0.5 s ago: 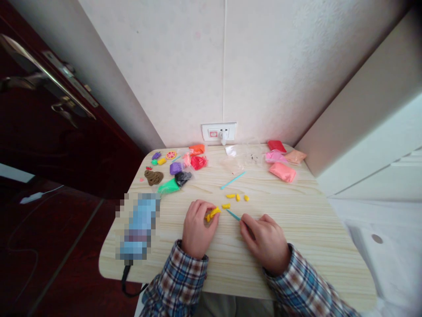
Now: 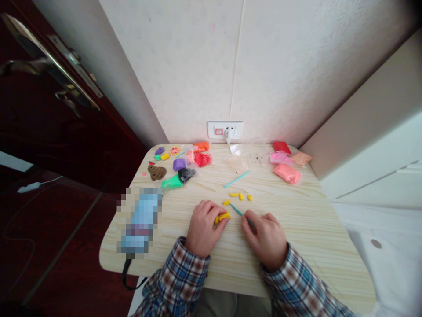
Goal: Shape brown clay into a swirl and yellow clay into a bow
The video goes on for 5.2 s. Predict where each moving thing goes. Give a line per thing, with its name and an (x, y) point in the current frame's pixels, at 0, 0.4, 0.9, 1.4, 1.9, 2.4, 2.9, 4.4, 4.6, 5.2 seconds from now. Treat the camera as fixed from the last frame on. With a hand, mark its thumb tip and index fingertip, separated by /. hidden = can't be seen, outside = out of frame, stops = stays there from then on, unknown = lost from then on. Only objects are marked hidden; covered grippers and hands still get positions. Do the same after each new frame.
teal plastic clay knife: (241, 215) (244, 221) (242, 221) (234, 210) (235, 208) (251, 213) (249, 217) hidden hidden (253, 218)
main lump of yellow clay: (222, 217) (223, 217) (220, 226) (211, 219) (217, 217) (232, 220) (230, 219) (229, 221) stops
small yellow clay piece: (226, 203) (226, 203) (226, 215) (227, 213) (221, 204) stops
left hand: (227, 218)/(227, 215) (229, 219)/(225, 217) (224, 225)/(224, 223) (215, 219)/(215, 218) (221, 218)/(221, 215) (235, 220)/(236, 217) (231, 219)/(231, 220) (229, 220)/(230, 222) (227, 222)/(227, 225) (231, 221)/(232, 211)
right hand: (242, 216)/(245, 227) (245, 223)/(247, 234) (244, 223)/(245, 234) (227, 217)/(228, 210) (228, 211)/(227, 198) (254, 216)/(251, 223) (254, 219)/(254, 232) unknown

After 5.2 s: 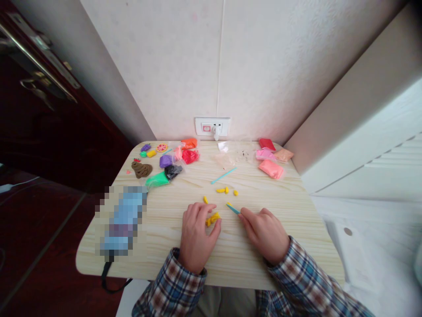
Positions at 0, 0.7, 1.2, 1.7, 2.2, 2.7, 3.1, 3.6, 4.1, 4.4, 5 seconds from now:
teal plastic clay knife: (237, 213) (235, 212) (237, 218) (234, 224) (227, 221) (225, 220) (222, 218) (222, 215) (226, 218) (235, 224) (224, 222)
left hand: (215, 217)/(216, 207) (224, 216)/(233, 206) (224, 215)/(230, 200) (212, 220)/(213, 216) (213, 217)/(215, 216) (213, 216)/(215, 218) (213, 218)/(214, 219) (211, 218)/(213, 220) (216, 221)/(221, 208) (214, 219)/(219, 205) (209, 220)/(212, 217)
right hand: (239, 214)/(242, 224) (240, 213)/(245, 221) (241, 218)/(247, 228) (237, 224)/(240, 236) (229, 223)/(234, 235) (229, 223)/(233, 232) (228, 222)/(228, 230) (226, 220)/(228, 227) (229, 221)/(232, 230) (237, 225)/(241, 238) (227, 224)/(230, 236)

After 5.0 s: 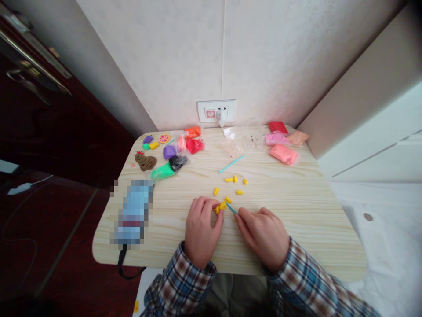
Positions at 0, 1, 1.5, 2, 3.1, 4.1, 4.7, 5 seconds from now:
teal plastic clay knife: (235, 211) (228, 214) (230, 214) (231, 207) (241, 212) (227, 216) (226, 217) (222, 214)
main lump of yellow clay: (220, 208) (216, 211) (214, 212) (216, 210) (215, 214) stops
left hand: (219, 209)/(221, 207) (217, 212)/(218, 212) (213, 213)/(215, 214) (214, 212)/(215, 213) (159, 214)/(147, 202) (215, 217)/(215, 215) (215, 216)/(216, 215) (211, 218)/(214, 217)
right hand: (237, 213)/(241, 225) (233, 216)/(236, 229) (234, 216)/(238, 230) (236, 210)/(241, 221) (238, 214)/(244, 223) (231, 217)/(236, 230) (232, 219)/(235, 229) (229, 217)/(231, 226)

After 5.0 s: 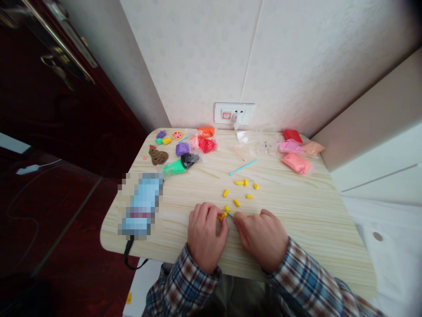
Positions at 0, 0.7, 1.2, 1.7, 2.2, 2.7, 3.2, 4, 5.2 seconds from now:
teal plastic clay knife: (231, 216) (208, 204) (242, 210) (252, 228) (248, 224) (242, 222) (240, 224) (241, 215) (247, 227)
main lump of yellow clay: (223, 215) (205, 206) (211, 211) (228, 219) (225, 215) (224, 215) (224, 216) (232, 221) (226, 214)
small yellow clay piece: (227, 209) (209, 198) stops
left hand: (221, 218)/(224, 217) (204, 208)/(205, 210) (209, 214)/(211, 213) (229, 220)/(229, 222) (227, 216)/(224, 211) (221, 218)/(223, 217) (221, 218)/(223, 216) (227, 222)/(229, 221) (221, 215)/(226, 213)
right hand: (239, 219)/(239, 228) (213, 206)/(216, 214) (241, 212)/(245, 227) (258, 237)/(244, 224) (250, 226)/(246, 228) (250, 230)/(247, 244) (247, 231)/(245, 244) (244, 219)/(238, 210) (250, 230)/(240, 227)

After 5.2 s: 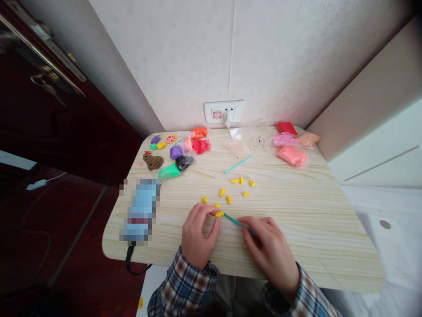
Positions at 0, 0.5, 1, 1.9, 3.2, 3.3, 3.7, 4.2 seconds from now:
teal plastic clay knife: (241, 225) (244, 228) (234, 225) (258, 225) (277, 197) stops
main lump of yellow clay: (220, 214) (227, 218) (227, 219) (231, 228) (222, 212) (222, 211) (226, 198) (220, 208)
left hand: (216, 215)/(220, 213) (227, 220)/(226, 221) (226, 221)/(226, 223) (231, 230)/(237, 224) (219, 214)/(222, 204) (218, 213)/(221, 203) (220, 203)/(224, 194) (209, 202)/(212, 189)
right hand: (245, 228)/(236, 226) (251, 236)/(237, 222) (247, 239)/(233, 229) (259, 228)/(250, 217) (235, 199)/(228, 183) (235, 202)/(223, 189) (235, 202)/(229, 182) (224, 212)/(212, 202)

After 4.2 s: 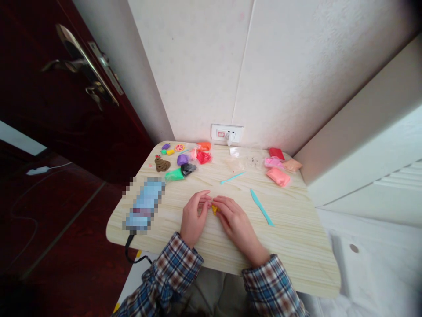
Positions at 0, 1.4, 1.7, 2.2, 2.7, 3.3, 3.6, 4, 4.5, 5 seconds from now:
main lump of yellow clay: (214, 209) (223, 203) (224, 206) (223, 199) (222, 196) (205, 193) (214, 209) (219, 207) (221, 194) (220, 198)
left hand: (206, 202)/(210, 192) (227, 201)/(226, 202) (225, 202)/(226, 206) (228, 203)/(226, 199) (218, 194)/(224, 195) (204, 182)/(210, 191) (217, 191)/(210, 209) (211, 186)/(219, 205) (221, 196)/(223, 187) (226, 205)/(224, 191)
right hand: (217, 213)/(209, 204) (227, 211)/(225, 198) (222, 211)/(221, 201) (228, 196)/(222, 197) (223, 203)/(220, 191) (229, 202)/(230, 190) (211, 209)/(214, 213) (224, 201)/(226, 218) (223, 203)/(219, 208) (225, 202)/(223, 209)

